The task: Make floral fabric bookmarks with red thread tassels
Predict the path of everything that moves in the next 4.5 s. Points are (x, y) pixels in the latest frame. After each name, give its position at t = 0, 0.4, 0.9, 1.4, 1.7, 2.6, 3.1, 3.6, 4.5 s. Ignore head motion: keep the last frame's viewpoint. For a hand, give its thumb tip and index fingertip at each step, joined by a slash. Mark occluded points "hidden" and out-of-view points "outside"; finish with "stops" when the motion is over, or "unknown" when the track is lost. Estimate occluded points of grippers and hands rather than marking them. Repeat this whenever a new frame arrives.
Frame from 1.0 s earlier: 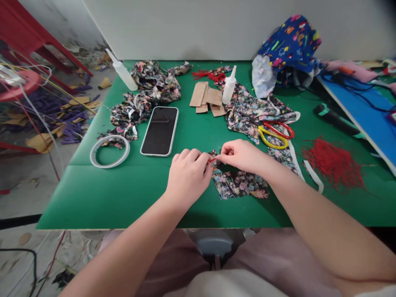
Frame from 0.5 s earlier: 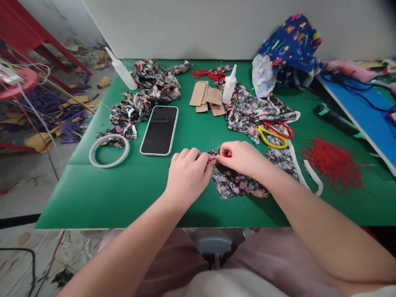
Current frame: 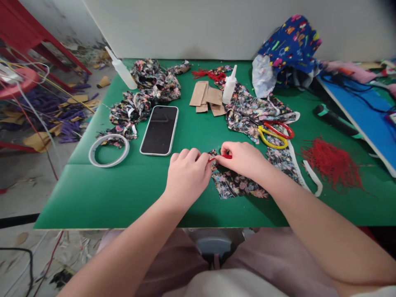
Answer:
left hand: (210, 162)/(206, 163) (209, 162)/(204, 164) (207, 166)/(215, 155) (207, 168)/(214, 160) (209, 166)/(214, 160) (217, 167)/(217, 159) (215, 163)/(212, 163) (214, 164)/(214, 160) (203, 164)/(202, 165)

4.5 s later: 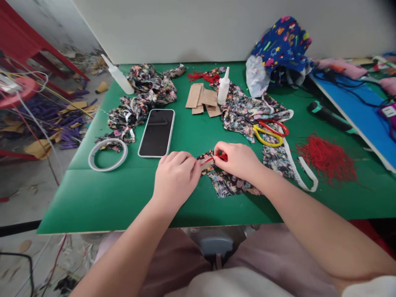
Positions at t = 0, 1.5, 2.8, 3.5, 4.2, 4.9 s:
left hand: (200, 164)/(199, 166) (216, 173)/(216, 165) (218, 176)/(216, 165) stops
right hand: (217, 157)/(218, 156) (215, 157)/(218, 156) (225, 160)/(218, 160) (224, 157)/(218, 155) (228, 153)/(218, 152) (220, 166)/(212, 165)

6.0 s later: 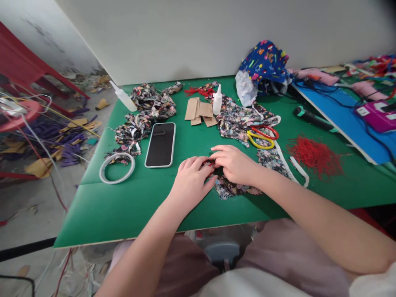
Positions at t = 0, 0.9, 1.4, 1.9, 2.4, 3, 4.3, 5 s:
floral fabric-covered cardboard bookmark: (208, 165) (211, 167) (210, 167) (208, 170) (210, 167) (207, 170) (214, 199) (221, 198)
red thread tassel: hidden hidden (210, 161) (214, 163) (222, 159) (222, 161) (224, 175) (230, 168)
left hand: (215, 175)/(216, 170) (208, 169)/(213, 165) (204, 168)/(213, 161) (200, 167)/(212, 163) (205, 164)/(216, 161) (212, 179)/(203, 167) (232, 187)/(228, 162) (233, 185)/(226, 153)
right hand: (224, 167)/(215, 169) (221, 175)/(215, 171) (220, 177)/(218, 176) (227, 178)/(214, 175) (227, 180)/(214, 176) (232, 171)/(221, 175) (231, 170)/(227, 177) (227, 173)/(224, 174)

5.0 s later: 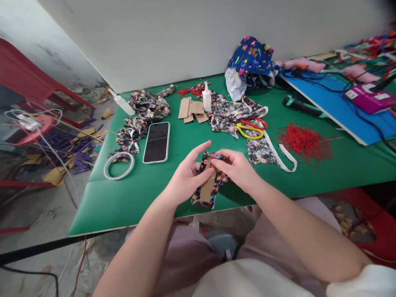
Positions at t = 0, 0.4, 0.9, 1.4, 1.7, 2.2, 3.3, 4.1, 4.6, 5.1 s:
floral fabric-covered cardboard bookmark: (207, 182) (206, 182) (207, 182) (204, 176) (200, 175) (222, 121) (214, 121) (212, 124) (210, 127) (227, 111)
red thread tassel: (215, 156) (213, 157) (213, 155) (207, 156) (206, 153) (217, 165) (213, 161) (209, 159) (213, 164) (216, 154)
left hand: (216, 169)/(211, 143) (214, 170)/(210, 142) (217, 173)/(213, 145) (210, 163)/(200, 139) (208, 159)/(202, 140) (202, 151)/(201, 138) (215, 158)/(217, 158) (205, 154)/(212, 149) (209, 155)/(207, 146) (220, 161)/(219, 157)
right hand: (212, 160)/(210, 162) (209, 162)/(209, 164) (209, 162)/(211, 167) (218, 154)/(215, 153) (219, 164)/(209, 160) (232, 133)/(231, 138) (225, 134)/(226, 139) (222, 135)/(222, 138) (221, 137)/(221, 138) (236, 126)/(236, 127)

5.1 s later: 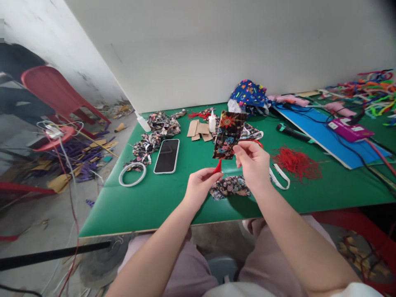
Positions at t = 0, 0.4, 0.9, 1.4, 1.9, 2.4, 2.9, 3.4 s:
floral fabric-covered cardboard bookmark: (228, 135) (227, 137) (202, 155) (198, 159) (205, 163) (208, 167) (212, 168) (226, 164)
red thread tassel: (218, 167) (220, 165) (222, 170) (220, 179) (219, 188) (218, 193) (219, 196) (218, 182)
left hand: (222, 174)/(221, 171) (212, 169)/(210, 160) (208, 171)/(204, 159) (198, 164)/(198, 173) (203, 167)/(205, 171) (206, 169)/(204, 179) (209, 170)/(212, 177) (222, 181)/(213, 161)
right hand: (235, 146)/(235, 147) (233, 147)/(233, 148) (216, 167)/(213, 165) (213, 172)/(211, 168) (212, 170)/(215, 148) (212, 173)/(214, 146) (212, 172)/(215, 146) (230, 151)/(230, 153)

